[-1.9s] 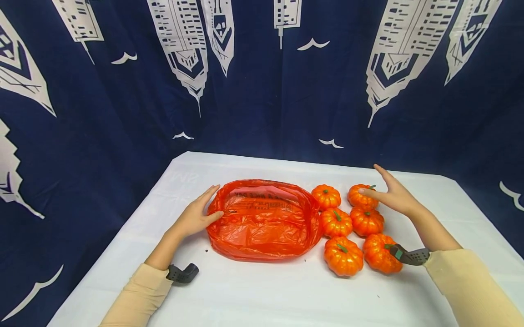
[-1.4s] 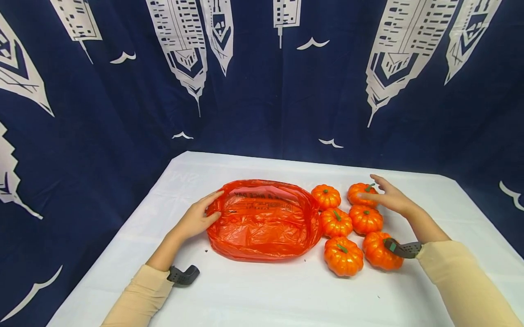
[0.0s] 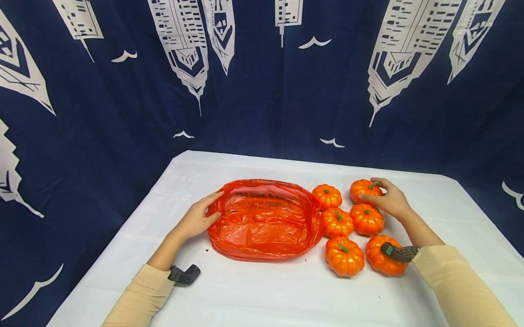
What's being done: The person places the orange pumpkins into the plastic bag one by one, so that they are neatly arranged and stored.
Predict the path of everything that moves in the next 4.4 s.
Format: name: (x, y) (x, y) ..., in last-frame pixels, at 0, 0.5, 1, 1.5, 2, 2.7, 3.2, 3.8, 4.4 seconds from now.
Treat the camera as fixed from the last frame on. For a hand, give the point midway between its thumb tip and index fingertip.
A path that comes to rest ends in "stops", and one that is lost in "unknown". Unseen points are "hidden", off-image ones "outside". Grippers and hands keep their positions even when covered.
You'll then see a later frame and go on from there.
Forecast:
small orange pumpkin: (365, 192) (368, 186) (364, 180) (349, 180) (329, 180) (306, 185) (287, 187) (272, 191) (252, 197)
right hand: (371, 187) (373, 179) (369, 174) (355, 173) (335, 175) (310, 179) (291, 182) (275, 186) (255, 192)

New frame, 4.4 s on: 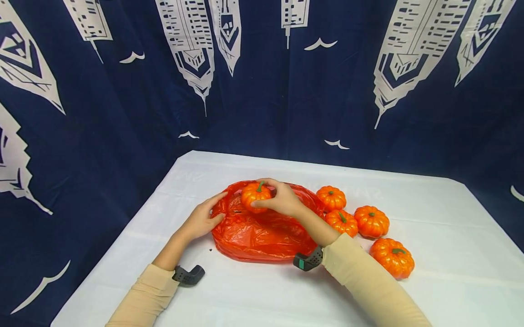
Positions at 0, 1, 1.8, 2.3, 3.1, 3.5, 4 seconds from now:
small orange pumpkin: (256, 197) (242, 201) stops
right hand: (259, 193) (247, 195) (248, 197) (248, 197) (255, 196) (266, 200) (281, 206)

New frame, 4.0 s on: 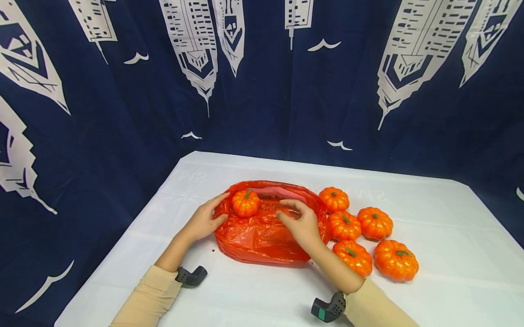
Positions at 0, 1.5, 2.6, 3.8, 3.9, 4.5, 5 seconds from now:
small orange pumpkin: (375, 223) (375, 223) (375, 223) (374, 223) (375, 223) (376, 211) (363, 206)
right hand: (284, 207) (350, 210) (384, 205) (381, 215) (381, 214) (383, 204) (369, 197)

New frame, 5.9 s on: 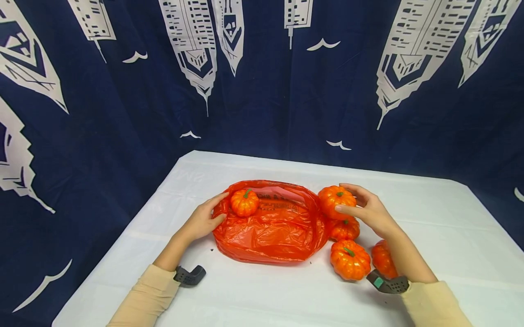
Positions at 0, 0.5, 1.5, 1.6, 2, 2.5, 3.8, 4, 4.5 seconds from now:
small orange pumpkin: (337, 203) (324, 201) (292, 203) (290, 203) (283, 203) (277, 204) (272, 202) stops
right hand: (344, 194) (330, 193) (297, 196) (294, 196) (288, 196) (283, 196) (280, 196) stops

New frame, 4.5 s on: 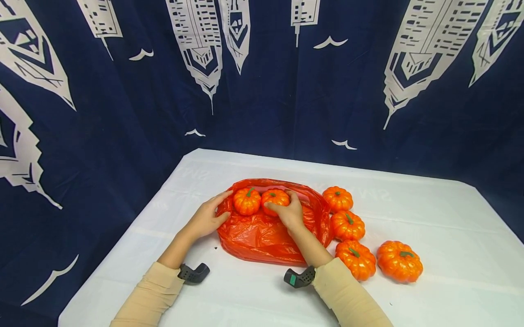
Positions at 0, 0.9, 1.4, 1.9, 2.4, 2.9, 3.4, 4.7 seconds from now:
right hand: (282, 197) (286, 198) (291, 202) (308, 204) (339, 208) (365, 218) (397, 229) (410, 250)

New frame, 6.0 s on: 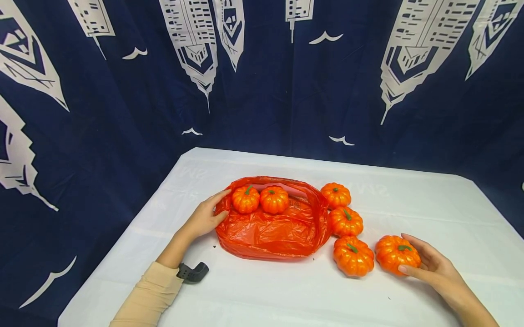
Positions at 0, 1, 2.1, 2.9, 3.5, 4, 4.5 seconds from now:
small orange pumpkin: (398, 255) (386, 233) (342, 213) (315, 204) (302, 200) stops
right hand: (405, 247) (395, 228) (351, 208) (324, 197) (311, 191) stops

